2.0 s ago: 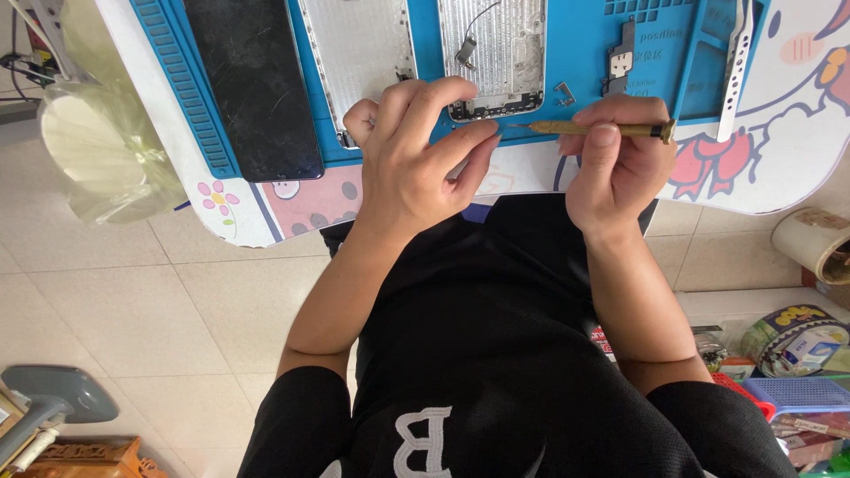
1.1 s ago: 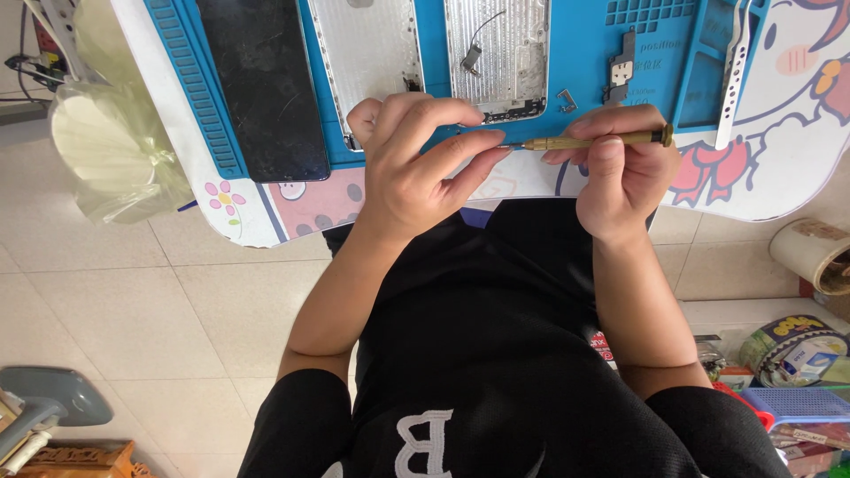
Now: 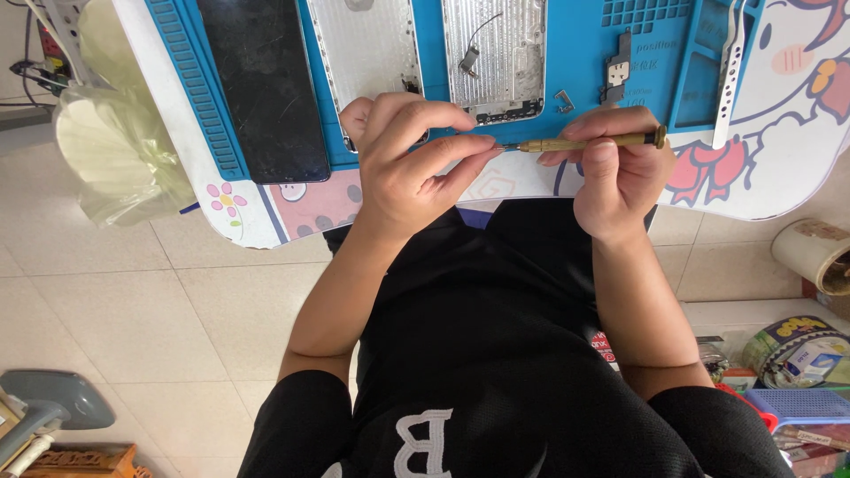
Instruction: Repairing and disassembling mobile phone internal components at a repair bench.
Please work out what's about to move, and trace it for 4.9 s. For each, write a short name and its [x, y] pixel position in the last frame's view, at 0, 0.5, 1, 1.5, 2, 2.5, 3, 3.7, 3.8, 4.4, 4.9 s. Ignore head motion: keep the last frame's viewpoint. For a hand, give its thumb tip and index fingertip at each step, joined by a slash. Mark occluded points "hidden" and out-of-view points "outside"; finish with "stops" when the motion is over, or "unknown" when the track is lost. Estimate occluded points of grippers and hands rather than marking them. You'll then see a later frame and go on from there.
gold precision screwdriver: [590, 142] [588, 143] [587, 141] [586, 142] [585, 143] [586, 142] [590, 138] [570, 131] [552, 116] [474, 117] [470, 127]
left hand: [500, 151]/[483, 149] [499, 149]/[484, 149] [499, 149]/[484, 149] [498, 148]/[483, 148] [499, 150]/[484, 148] [503, 154]/[485, 144] [478, 178]/[451, 154] [388, 160]/[380, 143] [397, 159]/[388, 140] [405, 156]/[398, 136] [406, 153]/[398, 134]
right hand: [602, 140]/[582, 130] [599, 139]/[582, 131] [598, 139]/[581, 131] [596, 141]/[580, 132] [596, 141]/[580, 133] [597, 143]/[581, 133] [606, 139]/[585, 134] [587, 122]/[568, 123] [561, 110]/[552, 104] [450, 117]/[454, 114] [427, 149]/[447, 126]

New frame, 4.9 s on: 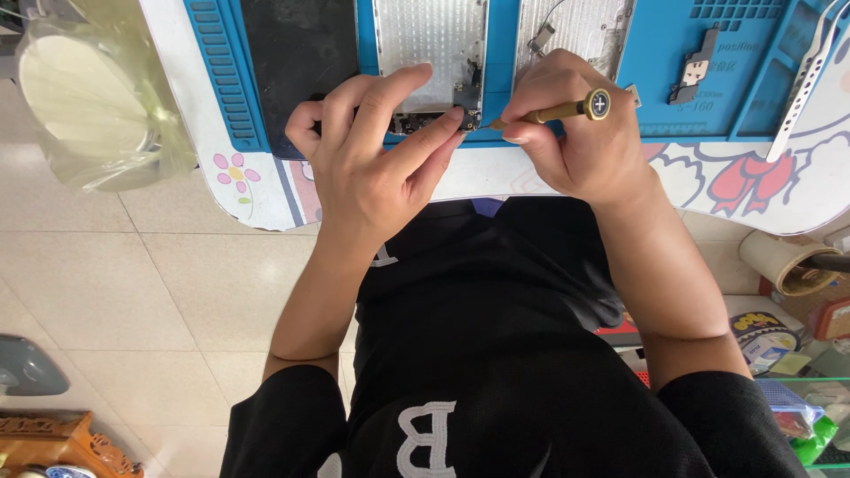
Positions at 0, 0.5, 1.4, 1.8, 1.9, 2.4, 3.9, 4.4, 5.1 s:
gold precision screwdriver: [547, 114] [543, 117] hidden hidden hidden [539, 132] [688, 112] [701, 124] [659, 134]
left hand: [463, 136]/[460, 113] [470, 132]/[460, 113] [462, 141]/[461, 121] [465, 143]/[463, 124] [466, 141]/[461, 124] [463, 144]/[460, 123] [446, 111]/[434, 76] [370, 146]/[371, 116] [393, 155]/[392, 125]
right hand: [494, 134]/[517, 110] [493, 140]/[515, 112] [466, 172]/[500, 143] [490, 160]/[543, 161] [489, 160]/[535, 154] [518, 143]/[543, 138] [698, 115]/[700, 109] [708, 121]/[708, 109] [657, 130]/[644, 127]

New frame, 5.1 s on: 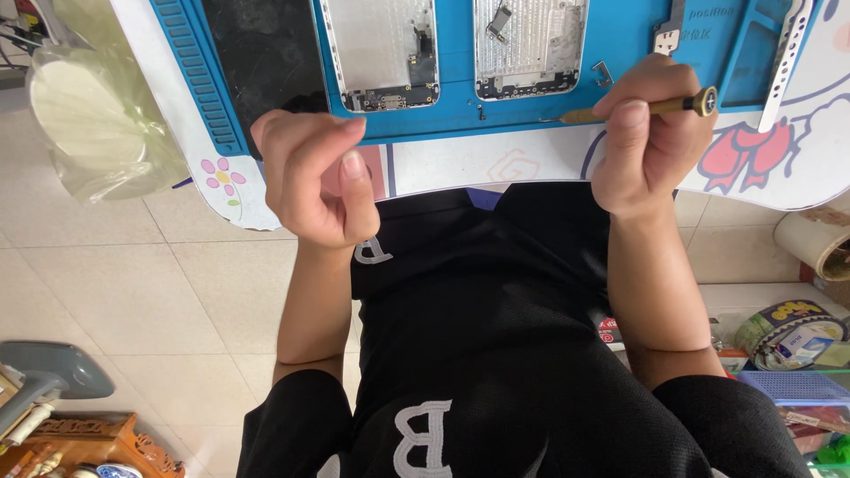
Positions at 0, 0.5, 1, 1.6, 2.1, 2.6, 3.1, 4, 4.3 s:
gold precision screwdriver: [631, 110] [631, 131] [634, 127] [633, 120] [642, 118] [640, 126] [630, 126] [613, 134] [615, 132]
left hand: [358, 149]/[354, 120] [505, 199]/[480, 190] [536, 165]/[526, 131] [526, 149]/[517, 136] [524, 151]/[496, 138] [509, 144]/[482, 136] [518, 154]/[491, 139] stops
right hand: [626, 106]/[618, 104] [654, 134]/[629, 120] [662, 129]/[632, 122] [650, 123]/[623, 113] [670, 117]/[638, 108] [662, 136]/[636, 115] [664, 127]/[627, 114] [637, 141]/[605, 121] [637, 140]/[604, 121]

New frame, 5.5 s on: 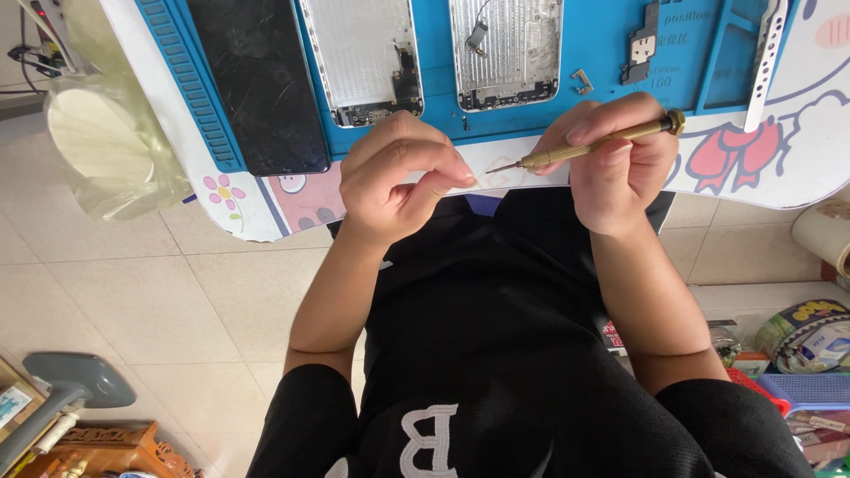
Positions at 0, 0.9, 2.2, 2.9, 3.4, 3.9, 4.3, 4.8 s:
gold precision screwdriver: [592, 145] [584, 164] [587, 159] [594, 151] [539, 107] [472, 98] [474, 102] [473, 105]
left hand: [476, 171]/[458, 164] [484, 180]/[468, 171] [491, 183]/[476, 174] [457, 210]/[442, 162] [392, 147]/[385, 124] [387, 136]/[386, 114] stops
right hand: [616, 152]/[584, 133] [609, 177]/[573, 153] [605, 171]/[574, 153] [618, 162]/[587, 145] [511, 110]/[524, 92] [440, 93]/[447, 88] [438, 99]/[445, 92] [434, 99]/[443, 98]

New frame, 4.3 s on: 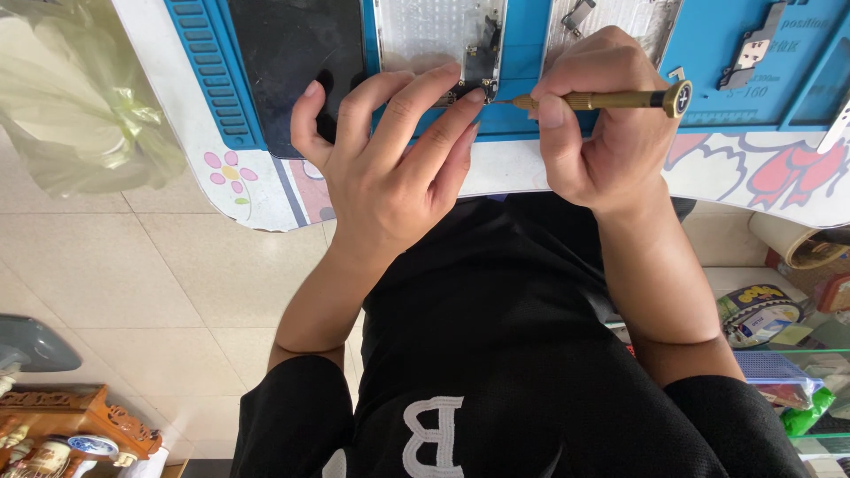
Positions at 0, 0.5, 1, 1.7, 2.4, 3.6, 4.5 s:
gold precision screwdriver: [594, 100] [592, 103] [565, 137] [544, 146] hidden hidden hidden
right hand: [545, 89]/[558, 81] [542, 88]/[554, 88] [518, 113]/[528, 117] [526, 130]/[560, 115] [530, 134]/[563, 139] [540, 126]/[574, 143] [560, 131]/[576, 130]

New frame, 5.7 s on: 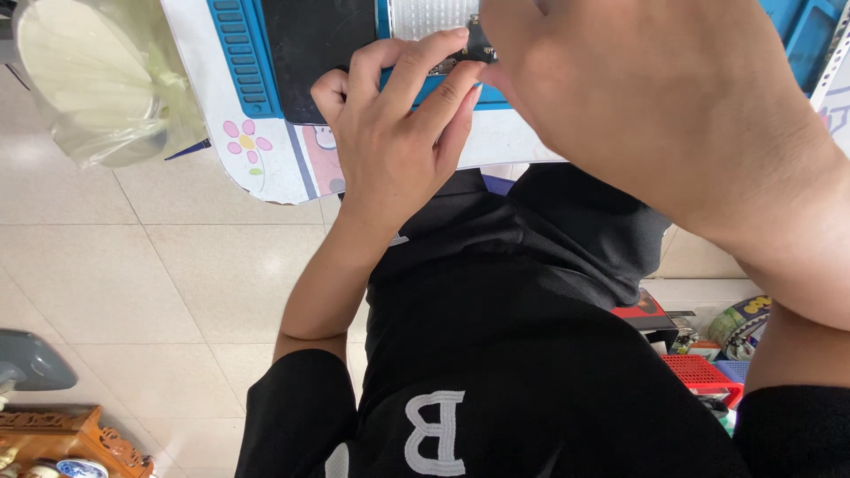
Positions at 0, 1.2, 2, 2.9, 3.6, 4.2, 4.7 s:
gold precision screwdriver: hidden hidden hidden [622, 27] [564, 94] stops
left hand: [469, 87]/[476, 64] [469, 88]/[475, 62] [466, 86]/[474, 63] [467, 88]/[474, 63] [481, 114]/[451, 86] [479, 111]/[456, 94] [478, 110]/[464, 94]
right hand: [528, 67]/[561, 39] [538, 61]/[563, 54] [563, 61]/[585, 34] [624, 52]/[624, 48] [554, 86]/[579, 75] [547, 91]/[572, 88] [547, 92]/[574, 88]

